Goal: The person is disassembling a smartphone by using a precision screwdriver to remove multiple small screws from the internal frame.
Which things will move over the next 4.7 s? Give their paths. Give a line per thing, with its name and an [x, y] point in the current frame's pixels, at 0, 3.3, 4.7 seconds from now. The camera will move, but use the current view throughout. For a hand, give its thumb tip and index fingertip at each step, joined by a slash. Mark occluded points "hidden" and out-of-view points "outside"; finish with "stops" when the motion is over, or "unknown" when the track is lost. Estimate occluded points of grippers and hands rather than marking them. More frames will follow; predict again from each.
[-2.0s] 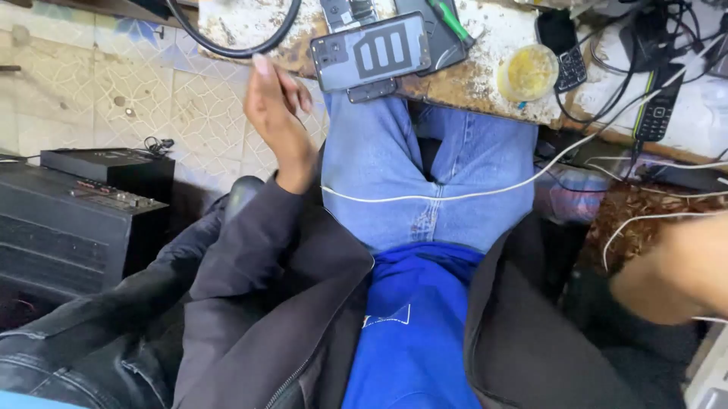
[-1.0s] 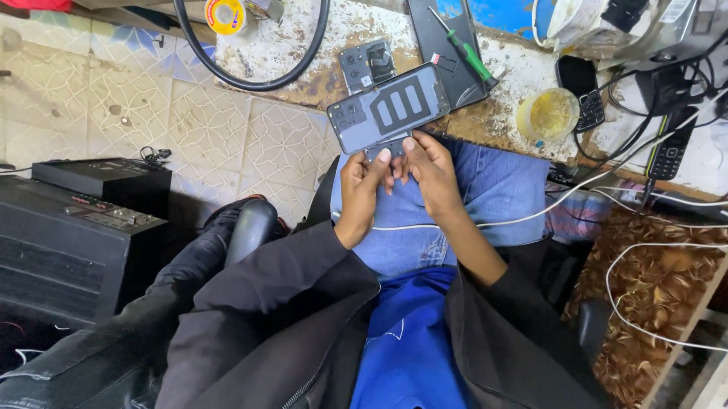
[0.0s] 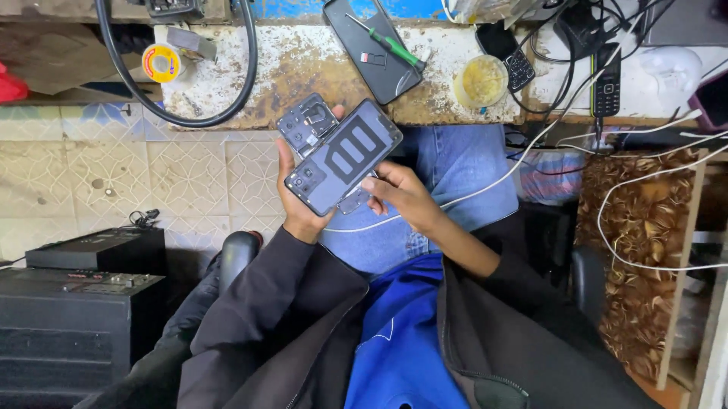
opened smartphone with loose back cover: [339, 155] [364, 171] [366, 170]
left hand: [279, 138]/[341, 111] [308, 150]/[360, 132] [311, 151]/[363, 132]
right hand: [365, 182]/[357, 182] outside/[641, 30] outside/[660, 10]

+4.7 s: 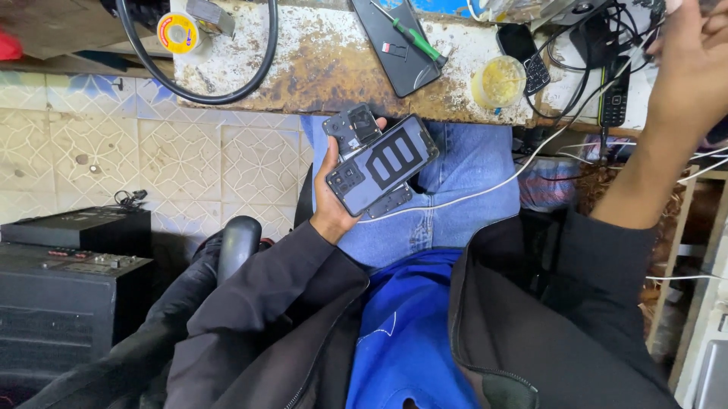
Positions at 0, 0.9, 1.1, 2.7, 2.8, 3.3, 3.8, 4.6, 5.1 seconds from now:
right hand: outside/[680, 27] [699, 11]/[676, 7] [690, 16]/[671, 18] [684, 30]/[662, 59] [688, 27]/[666, 58] [551, 55]/[533, 57] [407, 11]/[416, 18] [423, 10]/[414, 33] [404, 15]/[400, 13]

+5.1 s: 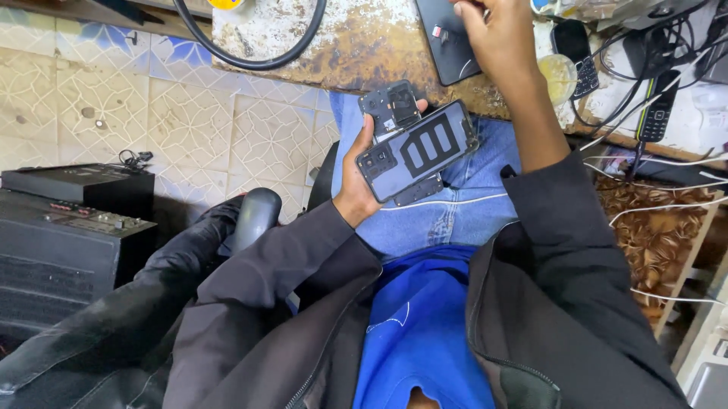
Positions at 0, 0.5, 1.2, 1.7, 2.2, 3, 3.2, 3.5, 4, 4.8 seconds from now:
opened smartphone with loose back cover: [412, 148] [410, 145] [404, 137] [401, 132] [403, 136] stops
green precision screwdriver: hidden hidden [494, 37] [497, 56] hidden hidden hidden [517, 74] [486, 44] [466, 220]
left hand: [368, 114]/[424, 105] [365, 111]/[423, 102] [358, 105]/[416, 95] [356, 104]/[410, 91] [359, 105]/[416, 94] [362, 106]/[418, 97] [362, 107]/[418, 98] [362, 107]/[418, 98] [362, 107]/[418, 98] [358, 108]/[425, 98]
right hand: [464, 0]/outside [513, 22]/outside [506, 47]/[489, 18] [503, 67]/[490, 44] [475, 47]/[462, 39] [460, 38]/[455, 43] [466, 42]/[464, 49] [465, 43]/[462, 48] [470, 35]/[461, 34] [460, 219]/[451, 203]

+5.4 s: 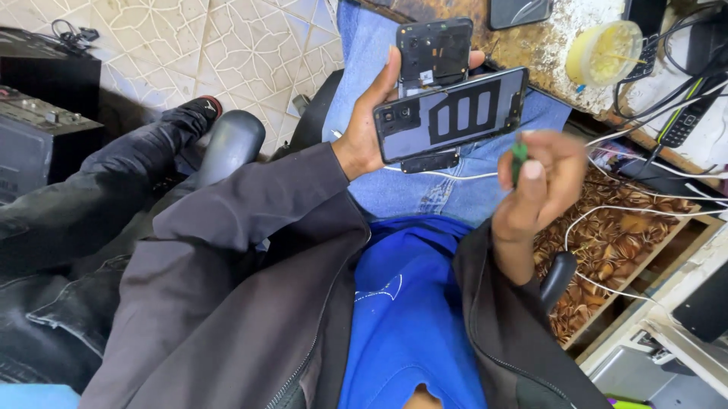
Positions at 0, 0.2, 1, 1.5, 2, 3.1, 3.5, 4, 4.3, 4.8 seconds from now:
opened smartphone with loose back cover: [446, 107] [443, 108] [444, 109] [439, 104] [446, 95] [452, 93] stops
green precision screwdriver: [520, 156] [533, 81] [507, 106] [495, 99] [501, 73] [511, 57] [509, 63] [520, 60] [579, 34] [585, 21]
left hand: [395, 51]/[477, 59] [395, 53]/[478, 59] [395, 53]/[471, 55] [400, 52]/[476, 62] [402, 26]/[476, 35] [409, 20]/[479, 41] [406, 23]/[479, 53] [406, 19]/[482, 33] stops
right hand: [535, 160]/[527, 141] [537, 119]/[560, 114] [529, 117]/[545, 117] [515, 100]/[522, 108] [516, 80]/[535, 74] [521, 64]/[528, 44] [499, 78]/[524, 51] [543, 52]/[544, 54] [620, 32]/[607, 19] [587, 36]/[566, 40]

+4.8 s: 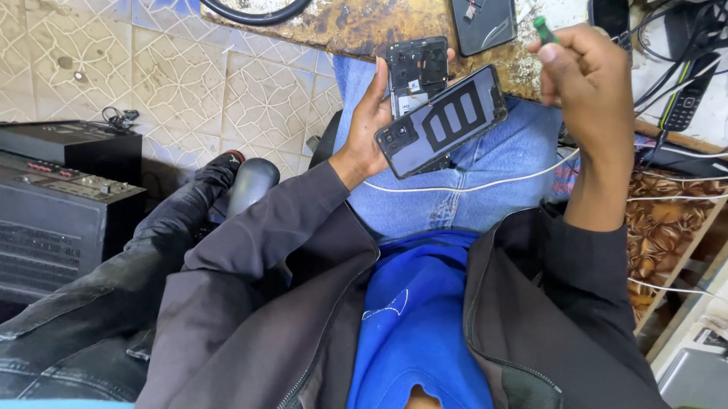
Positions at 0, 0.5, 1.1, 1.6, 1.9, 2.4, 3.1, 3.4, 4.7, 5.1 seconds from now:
opened smartphone with loose back cover: [435, 115] [433, 117] [432, 118] [432, 119] [431, 119] [432, 110] [432, 117] [430, 120] [431, 135] [430, 143]
green precision screwdriver: [543, 31] hidden hidden [565, 43] [571, 46] [493, 212] [479, 137] [504, 66] [451, 99] [430, 103]
left hand: [382, 61]/[450, 57] [382, 64]/[449, 58] [381, 61]/[452, 58] [380, 62]/[450, 59] [380, 60]/[451, 60] [376, 56]/[449, 50] [382, 70]/[445, 68] [381, 69]/[450, 80] [397, 81]/[447, 95] [403, 85]/[443, 95]
right hand: [547, 44]/[531, 50] [526, 24]/[517, 40] [507, 11]/[508, 5] [490, 8]/[496, 14] [497, 3]/[497, 12] [511, 167]/[510, 180] [502, 155]/[478, 124] [500, 98]/[516, 82] [461, 101]/[474, 101] [427, 108]/[434, 105]

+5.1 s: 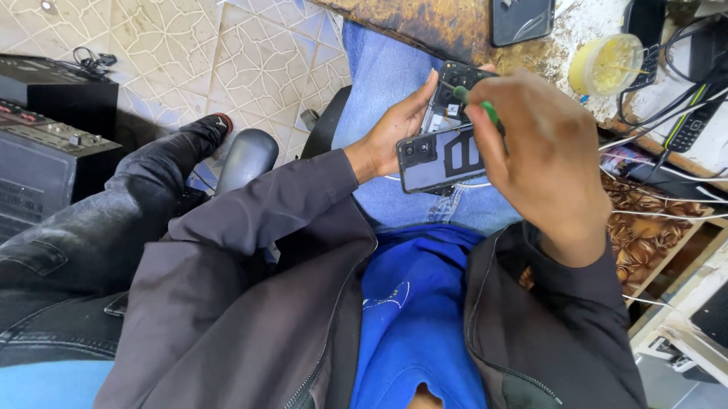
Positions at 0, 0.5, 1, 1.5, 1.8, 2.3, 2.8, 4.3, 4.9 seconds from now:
green precision screwdriver: [475, 101] [470, 96] [487, 92] [492, 93] [496, 92] [513, 103] [590, 68] [600, 17] [563, 14]
left hand: [435, 74]/[476, 90] [440, 81]/[475, 111] [439, 78]/[484, 92] [439, 77]/[482, 91] [440, 76]/[487, 88] [441, 76]/[483, 87] [442, 73]/[499, 90] [442, 73]/[502, 98] [442, 76]/[499, 92]
right hand: [472, 106]/[480, 103] [485, 94]/[490, 93] [494, 89]/[512, 99] [517, 90]/[510, 73] [503, 97]/[510, 82] [522, 113]/[530, 105] [612, 91]/[597, 60] [597, 39]/outside [555, 2]/outside

